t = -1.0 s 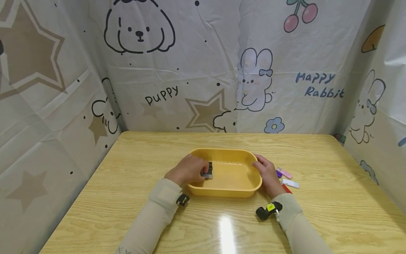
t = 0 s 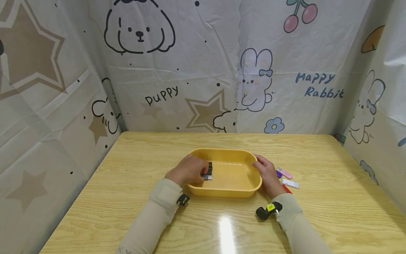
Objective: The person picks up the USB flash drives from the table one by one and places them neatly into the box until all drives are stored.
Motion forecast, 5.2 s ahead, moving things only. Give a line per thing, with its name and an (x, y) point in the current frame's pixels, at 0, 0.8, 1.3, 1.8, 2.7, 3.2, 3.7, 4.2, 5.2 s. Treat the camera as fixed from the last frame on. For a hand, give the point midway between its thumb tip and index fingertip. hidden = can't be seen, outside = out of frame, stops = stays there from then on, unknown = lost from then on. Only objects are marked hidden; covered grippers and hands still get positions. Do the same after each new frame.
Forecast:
left hand: (199, 175) (199, 175) (198, 175) (198, 175) (199, 165) (190, 157) (180, 156) (173, 159) (165, 166)

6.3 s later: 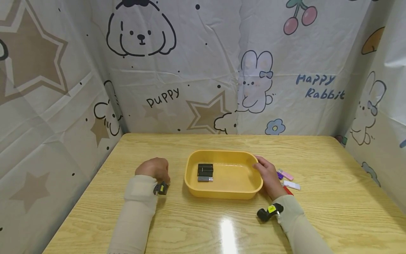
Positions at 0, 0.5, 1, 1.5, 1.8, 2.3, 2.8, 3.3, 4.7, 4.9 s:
gray USB flash drive: hidden hidden hidden hidden hidden (168, 178) (169, 175) (173, 171) (194, 163) (198, 165)
left hand: (162, 178) (161, 179) (162, 178) (164, 179) (166, 176) (171, 169) (174, 166) (177, 163) (192, 163) (195, 165)

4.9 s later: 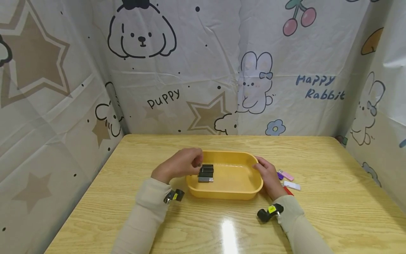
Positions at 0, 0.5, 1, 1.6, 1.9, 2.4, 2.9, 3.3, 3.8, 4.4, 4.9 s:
gray USB flash drive: (199, 166) (204, 173) (208, 179) (209, 179) (209, 180) (209, 180) (209, 182) stops
left hand: (196, 165) (201, 171) (204, 176) (205, 178) (205, 179) (207, 180) stops

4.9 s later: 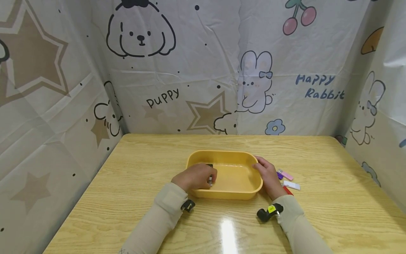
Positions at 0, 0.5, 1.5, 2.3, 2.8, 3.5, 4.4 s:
left hand: (206, 182) (207, 181) (207, 173) (194, 157) (192, 148) (188, 144) (192, 157)

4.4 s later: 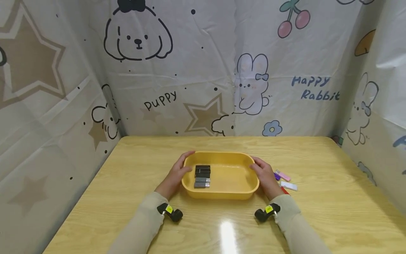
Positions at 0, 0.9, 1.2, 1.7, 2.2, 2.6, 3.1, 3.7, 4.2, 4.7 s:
right hand: (243, 159) (243, 159) (242, 158) (255, 154) (270, 157) (277, 165) (278, 172) stops

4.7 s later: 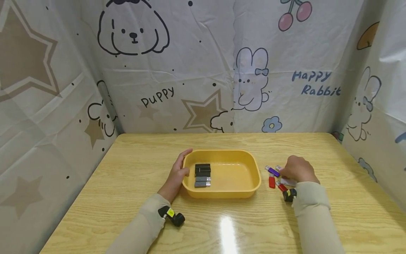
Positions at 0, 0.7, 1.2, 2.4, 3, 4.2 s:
pink USB flash drive: (280, 169) (281, 166) (272, 156) (241, 158) (237, 164) (235, 168)
right hand: (278, 172) (276, 170) (266, 157) (235, 159) (232, 164) (230, 166)

